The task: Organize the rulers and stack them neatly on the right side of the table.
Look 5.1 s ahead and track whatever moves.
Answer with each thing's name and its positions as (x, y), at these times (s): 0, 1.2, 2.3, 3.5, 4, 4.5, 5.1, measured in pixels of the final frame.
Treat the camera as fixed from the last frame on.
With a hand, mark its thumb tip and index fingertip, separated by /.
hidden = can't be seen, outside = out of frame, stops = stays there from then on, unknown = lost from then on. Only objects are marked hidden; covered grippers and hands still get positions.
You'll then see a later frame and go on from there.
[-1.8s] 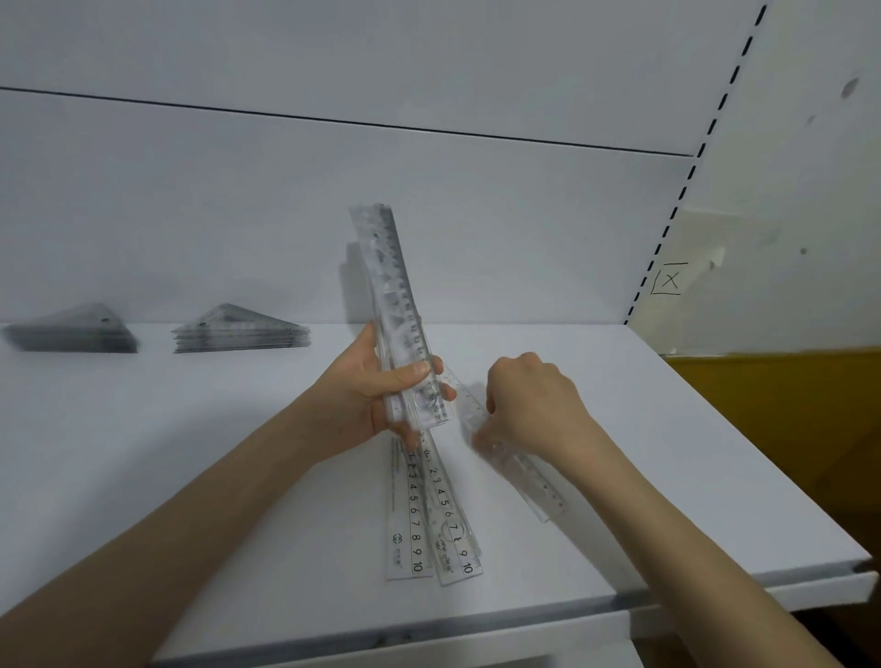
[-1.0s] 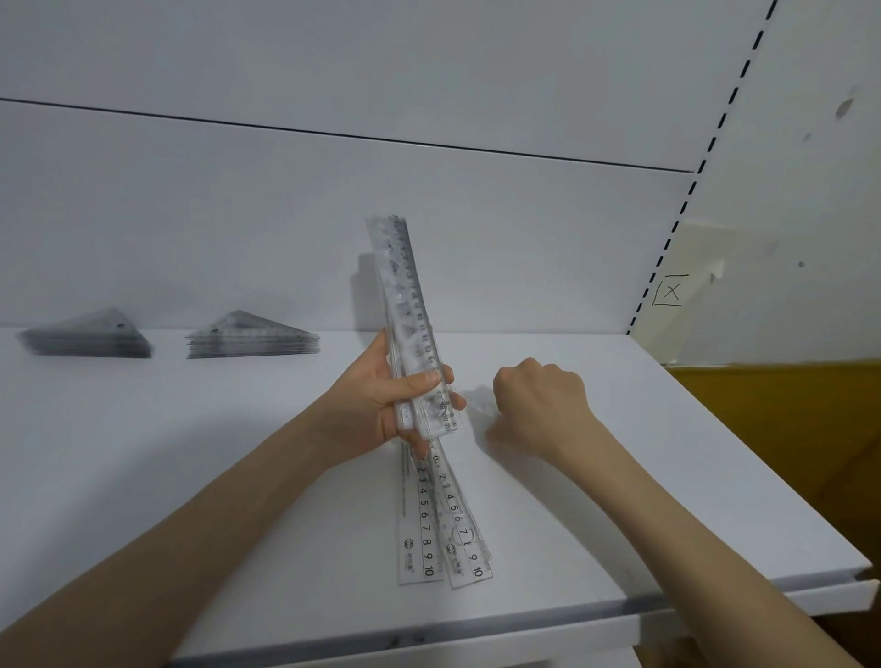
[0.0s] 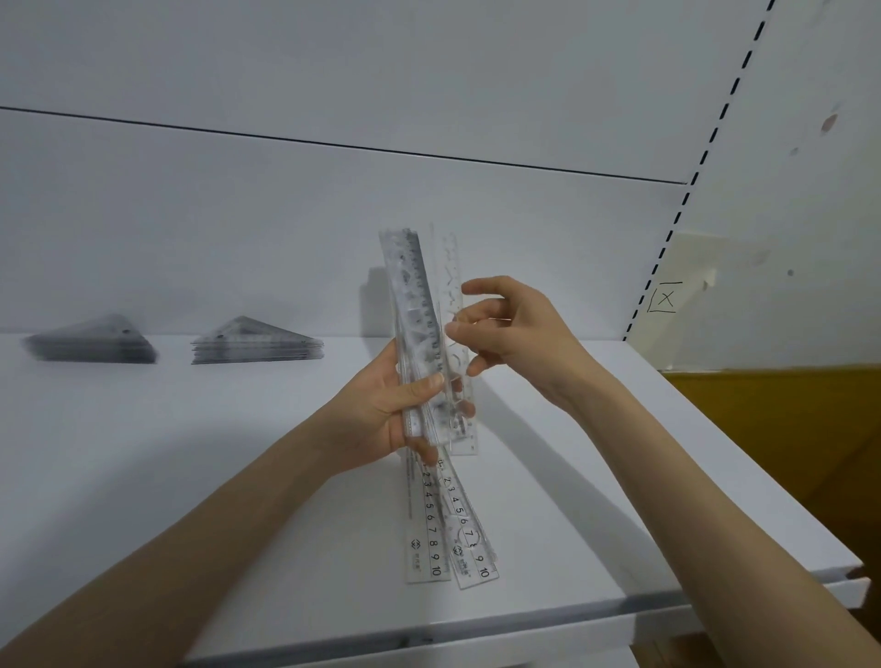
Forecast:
stack of clear rulers: (418, 336) (373, 311) (383, 313) (400, 315) (384, 307) (383, 308) (411, 326)
clear numbered ruler: (425, 492) (423, 490) (475, 378) hidden hidden hidden hidden
clear stencil ruler: (456, 492) (456, 492) (456, 492) (456, 492) (456, 473) (508, 360) (483, 325)
left hand: (457, 385)/(457, 334) (416, 375)/(400, 316) (427, 379)/(410, 318) (430, 388)/(427, 324) (423, 378)/(410, 321) (424, 381)/(416, 313) (440, 402)/(442, 334)
right hand: (446, 329)/(457, 297) (420, 464)/(485, 464) (472, 381)/(491, 403) (453, 335)/(459, 372) (420, 475)/(469, 459) (493, 350)/(497, 376) (483, 354)/(474, 363)

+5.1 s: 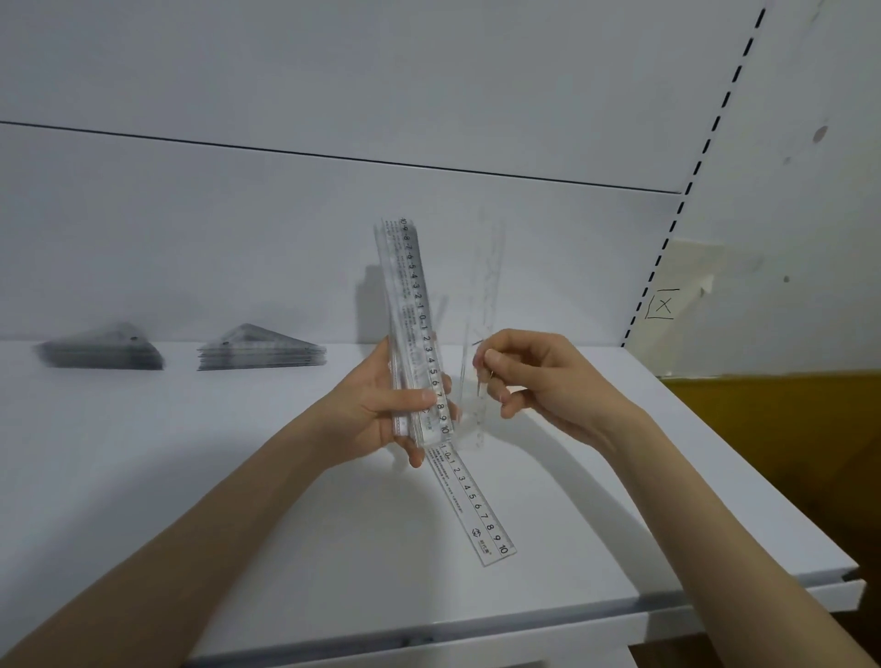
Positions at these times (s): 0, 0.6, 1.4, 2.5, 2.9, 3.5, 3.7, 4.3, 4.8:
stack of clear rulers: (413, 332) (418, 334) (372, 311) (374, 344) (337, 409) (312, 436) (325, 433) (395, 387) (384, 395)
clear stencil ruler: (482, 331) (431, 337) (393, 308) (394, 349) (347, 416) (314, 442) (327, 434) hidden hidden
clear numbered ruler: (458, 478) (458, 478) (460, 474) (442, 547) (410, 604) (384, 558) (379, 434) (386, 382) hidden
left hand: (441, 406)/(443, 339) (451, 402)/(451, 340) (420, 377)/(398, 324) (427, 420)/(412, 356) (383, 499)/(382, 421) (353, 535)/(367, 435) (367, 539)/(383, 430) (446, 448)/(436, 389) (448, 428)/(409, 396)
right hand: (483, 359)/(474, 368) (433, 349)/(443, 357) (432, 471)/(461, 447) (437, 503)/(487, 524) (420, 531)/(507, 569) (450, 584)/(491, 616) (470, 469)/(492, 518) (432, 431)/(478, 465) (336, 410)/(380, 397)

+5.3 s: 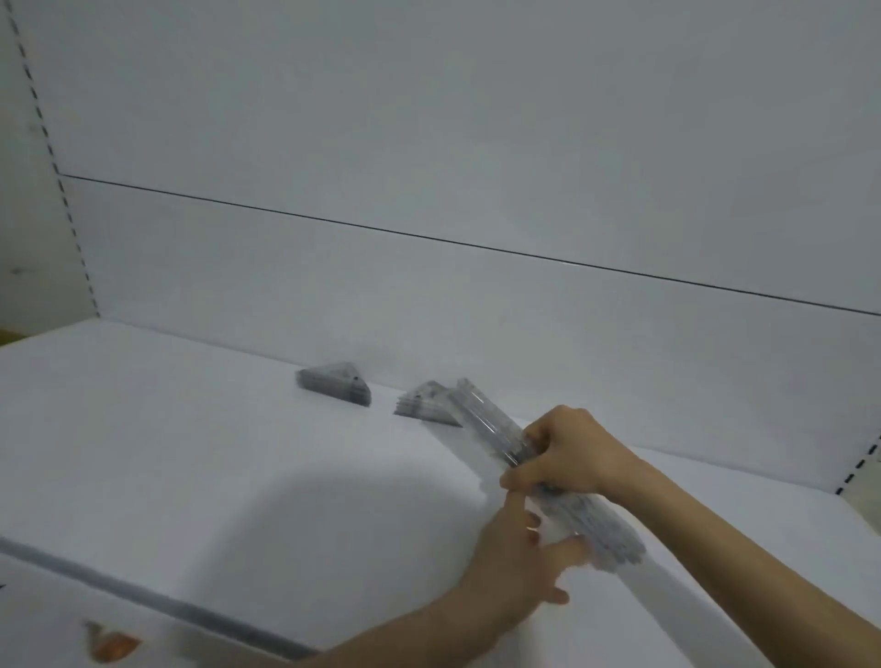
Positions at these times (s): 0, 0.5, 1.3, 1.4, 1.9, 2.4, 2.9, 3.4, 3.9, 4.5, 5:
stack of clear rulers: (542, 472) (498, 498) stops
left hand: (591, 545)/(550, 492) (463, 527)/(478, 466) (432, 502)/(431, 469) (433, 501)/(430, 469) (437, 504)/(432, 477) (435, 510)/(437, 480) (429, 505)/(436, 481) (414, 504)/(433, 475) (391, 498)/(422, 458) (395, 490)/(431, 455) (413, 511)/(437, 438)
right hand: (503, 483)/(537, 480) (495, 525)/(493, 496) (555, 537)/(562, 508) (572, 545)/(581, 516) (621, 553)/(611, 501) (613, 545)/(608, 512) (588, 557)/(570, 481) (586, 543)/(583, 515) (596, 557)/(585, 506) (601, 546)/(594, 517) (591, 564)/(589, 512)

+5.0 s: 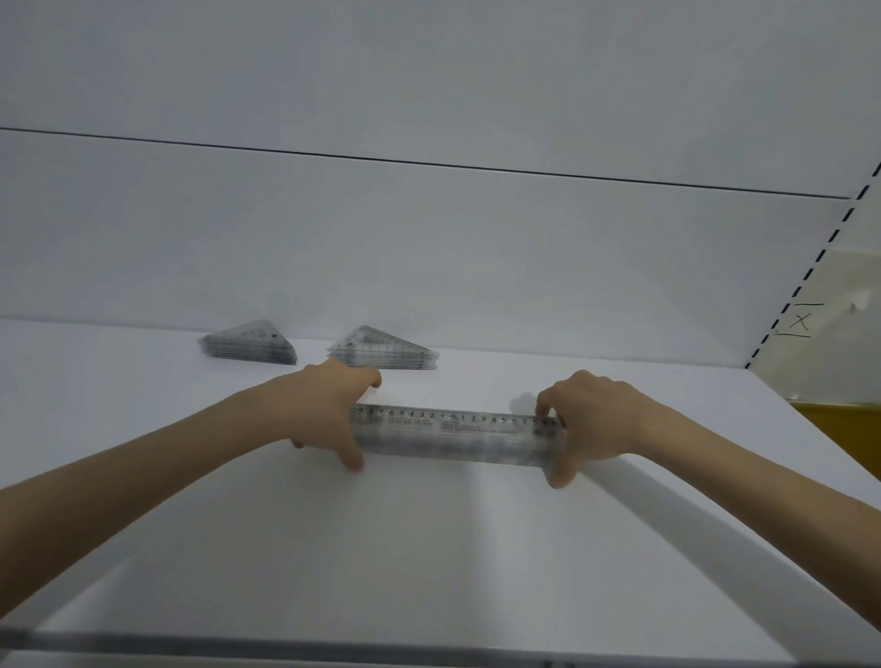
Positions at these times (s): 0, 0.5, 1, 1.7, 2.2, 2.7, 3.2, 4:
stack of clear rulers: (456, 434) (451, 434) (533, 414) (543, 360) (542, 360) (547, 356) (544, 356) (539, 359)
left hand: (363, 466)/(379, 385) (374, 445)/(380, 426) (467, 418)/(468, 402) (491, 367)/(490, 351) (501, 377)/(495, 351) (492, 376)/(485, 354) (487, 378)/(481, 351) (483, 377)/(479, 354)
right hand: (550, 479)/(543, 429) (537, 462)/(547, 441) (607, 445)/(622, 425) (607, 380)/(607, 362) stops

